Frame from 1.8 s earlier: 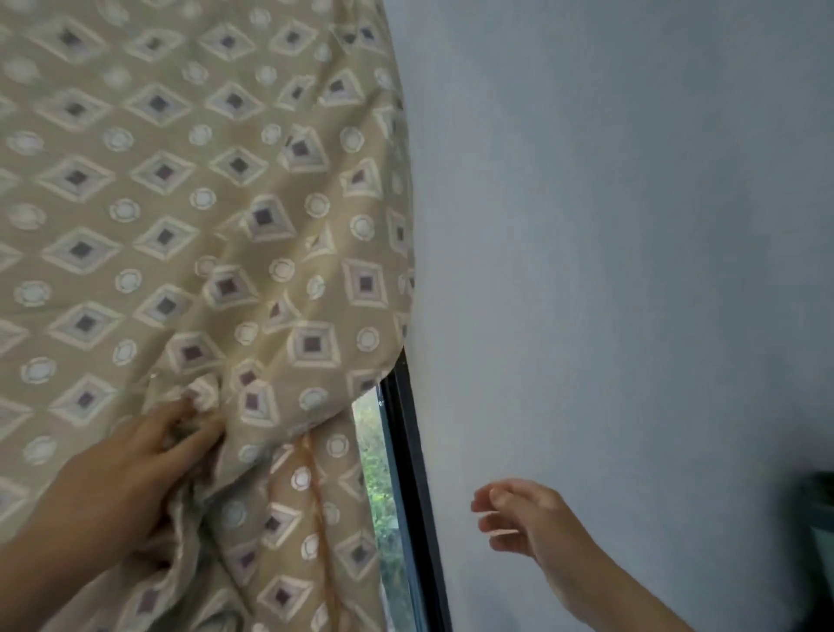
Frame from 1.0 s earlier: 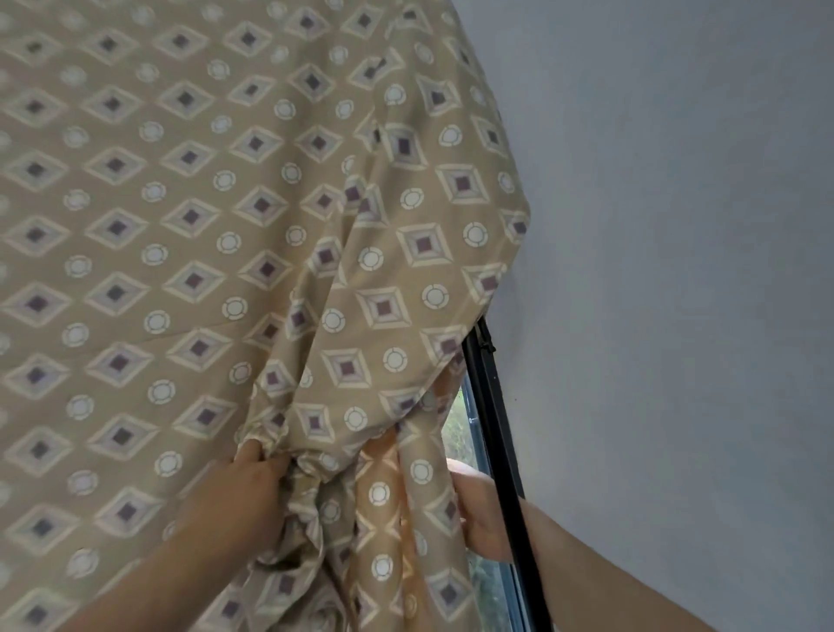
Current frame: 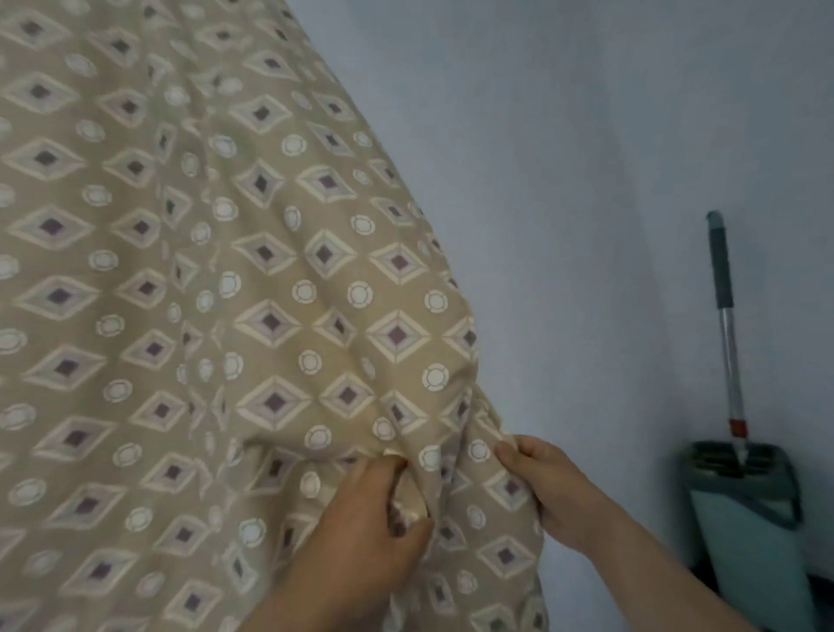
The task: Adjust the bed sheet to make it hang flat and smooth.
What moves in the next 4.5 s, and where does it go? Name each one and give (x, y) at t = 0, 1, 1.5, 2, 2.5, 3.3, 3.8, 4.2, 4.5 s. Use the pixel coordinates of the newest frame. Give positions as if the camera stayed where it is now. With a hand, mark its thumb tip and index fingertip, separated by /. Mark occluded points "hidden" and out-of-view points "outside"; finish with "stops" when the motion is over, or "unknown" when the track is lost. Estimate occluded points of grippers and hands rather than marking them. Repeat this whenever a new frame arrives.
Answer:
beige diamond-patterned bed sheet: (235, 326) (290, 429) (327, 450) (323, 450) (292, 460) (121, 480) (158, 479) (52, 524) outside
left hand: (432, 515)/(423, 457) outside (521, 598)/(509, 552) outside outside outside outside outside outside
right hand: (492, 444)/(482, 456) (527, 547)/(529, 556) (558, 561)/(548, 567) (570, 598)/(565, 615) outside outside outside outside outside

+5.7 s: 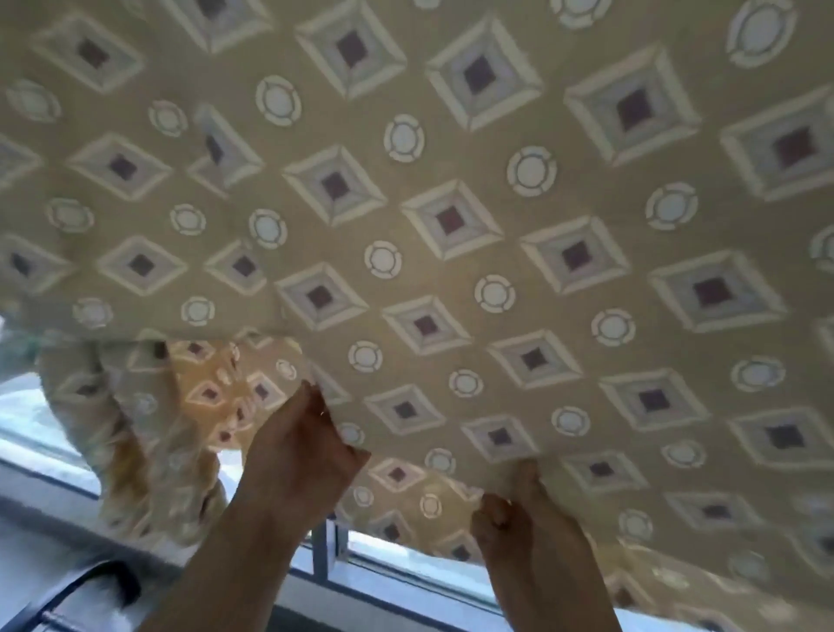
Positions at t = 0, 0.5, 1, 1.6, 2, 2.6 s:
beige diamond-patterned bed sheet: (443, 261) (440, 221) (436, 258) (405, 241) (333, 162) outside
left hand: (331, 382)/(359, 364) (350, 347)/(357, 355) (352, 393)/(353, 414) (368, 469)/(341, 501) unknown
right hand: (518, 464)/(512, 445) (524, 424)/(546, 406) (526, 455)/(555, 439) (499, 504)/(492, 532) unknown

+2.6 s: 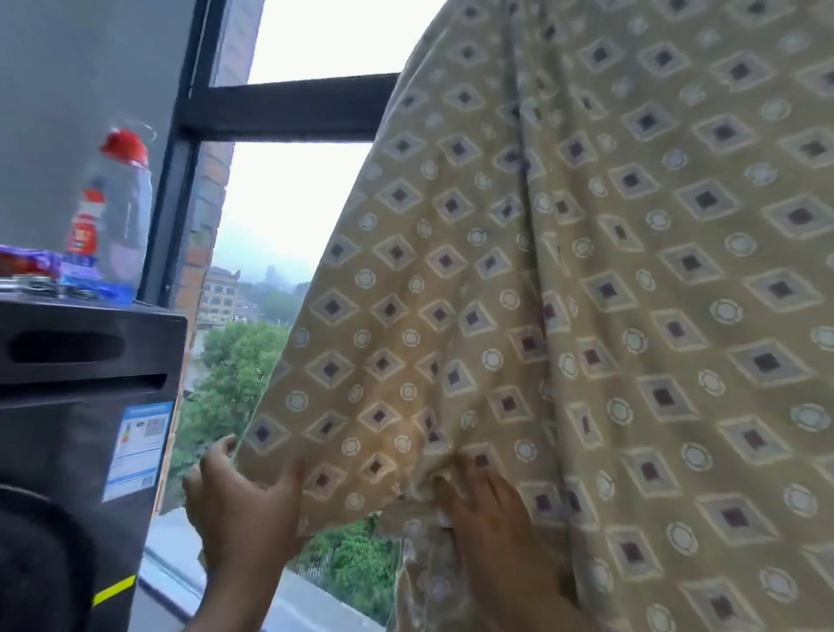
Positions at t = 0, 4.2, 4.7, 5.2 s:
beige diamond-patterned bed sheet: (599, 313) (557, 150) (533, 225) (574, 298)
left hand: (301, 459)/(235, 446) (293, 95)/(300, 103) unknown
right hand: (449, 552)/(436, 492) (357, 157)/(351, 158) (343, 350)/(340, 306) (404, 585)/(415, 528)

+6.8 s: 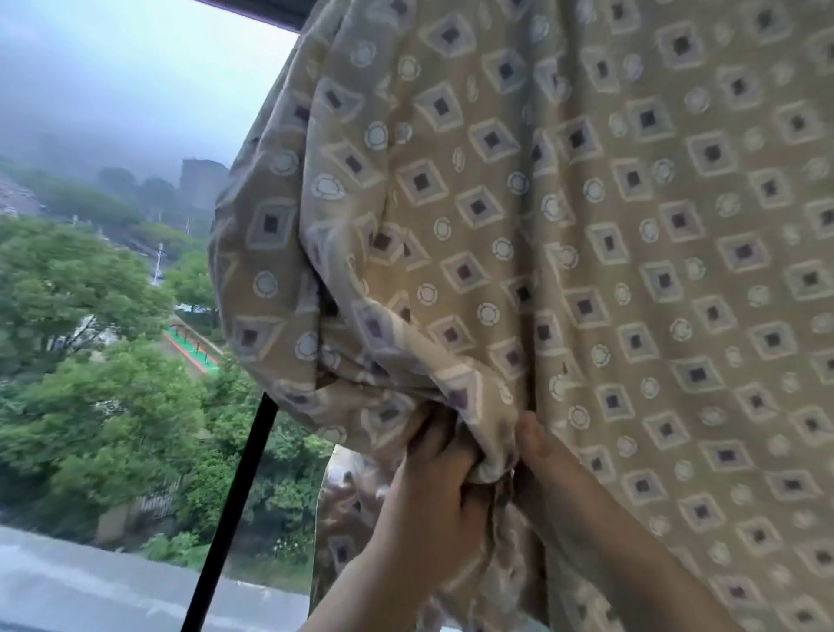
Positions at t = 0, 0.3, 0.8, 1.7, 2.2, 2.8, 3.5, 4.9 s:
beige diamond-patterned bed sheet: (573, 287) (581, 278) (524, 315) (498, 275) (438, 271) (433, 258) (515, 255) (558, 347)
left hand: (486, 471)/(503, 416) (527, 470)/(534, 427) (198, 432)/(221, 423) (366, 462)/(379, 433) (162, 374)/(171, 352) (179, 389)/(205, 389) (138, 348)/(71, 360) (249, 546)/(268, 539)
right hand: (503, 427)/(459, 390) (471, 375)/(474, 381) (489, 363)/(483, 348) (391, 420)/(442, 360) (394, 406)/(418, 379) (256, 461)/(287, 399) (201, 450)/(231, 387) (448, 619)/(427, 575)

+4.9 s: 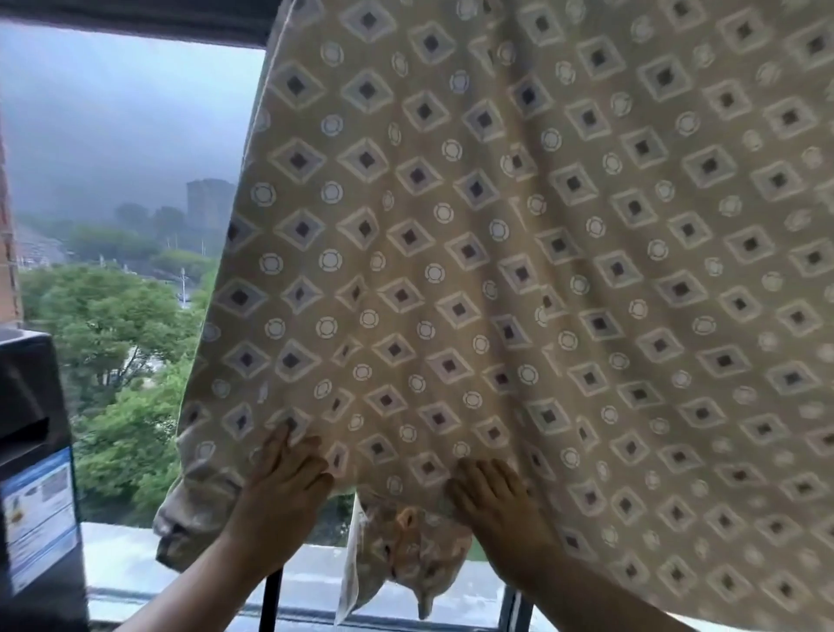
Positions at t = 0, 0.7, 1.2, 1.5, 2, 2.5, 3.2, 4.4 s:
beige diamond-patterned bed sheet: (547, 287) (530, 322) (546, 315) (548, 185) (548, 185) (548, 185) (548, 185) (552, 157)
left hand: (306, 489)/(321, 484) (310, 564)/(304, 565) (367, 616)/(362, 588) (424, 521)/(427, 486) (612, 404)/(584, 362) (651, 267)/(636, 241) (618, 16)/outside outside
right hand: (482, 530)/(461, 501) (493, 557)/(465, 550) (477, 581)/(462, 564) (495, 528)/(482, 501) (671, 447)/(675, 415) (647, 314)/(634, 289) (645, 46)/(636, 24) outside

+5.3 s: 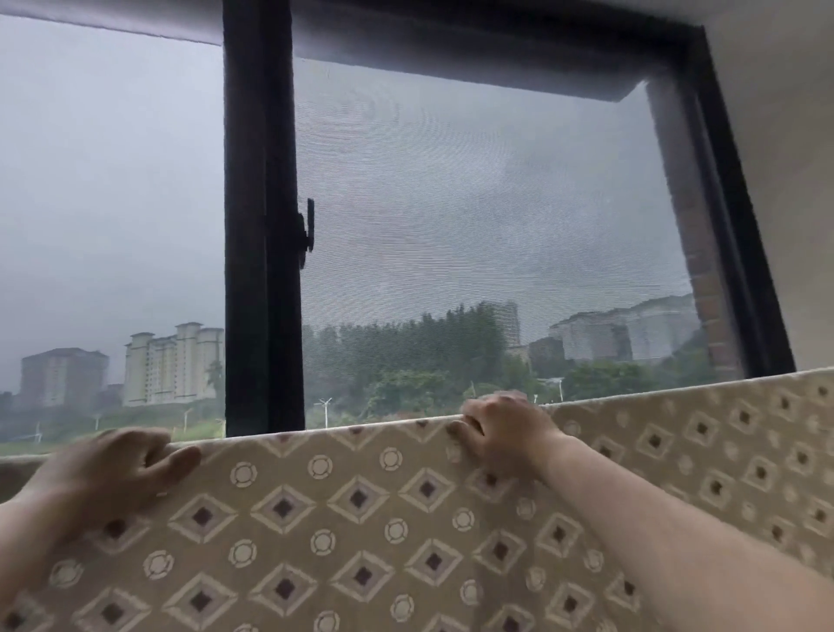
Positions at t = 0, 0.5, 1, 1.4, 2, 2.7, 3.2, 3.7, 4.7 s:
beige diamond-patterned bed sheet: (417, 528) (470, 513) (558, 500) (595, 496) (582, 506) (566, 520) (555, 532) (505, 630) (505, 630)
left hand: (195, 445)/(146, 470) (462, 413)/(429, 431) (595, 404)/(566, 412) (699, 397)/(674, 403) (742, 408)/(695, 410) (734, 416)/(703, 418) (741, 424)/(687, 406) outside/(781, 451) unknown
right hand: (451, 421)/(470, 433) (555, 411)/(580, 424) (638, 395)/(664, 410) (732, 389)/(760, 403) (827, 389)/outside (832, 394)/outside outside/(832, 382) outside unknown

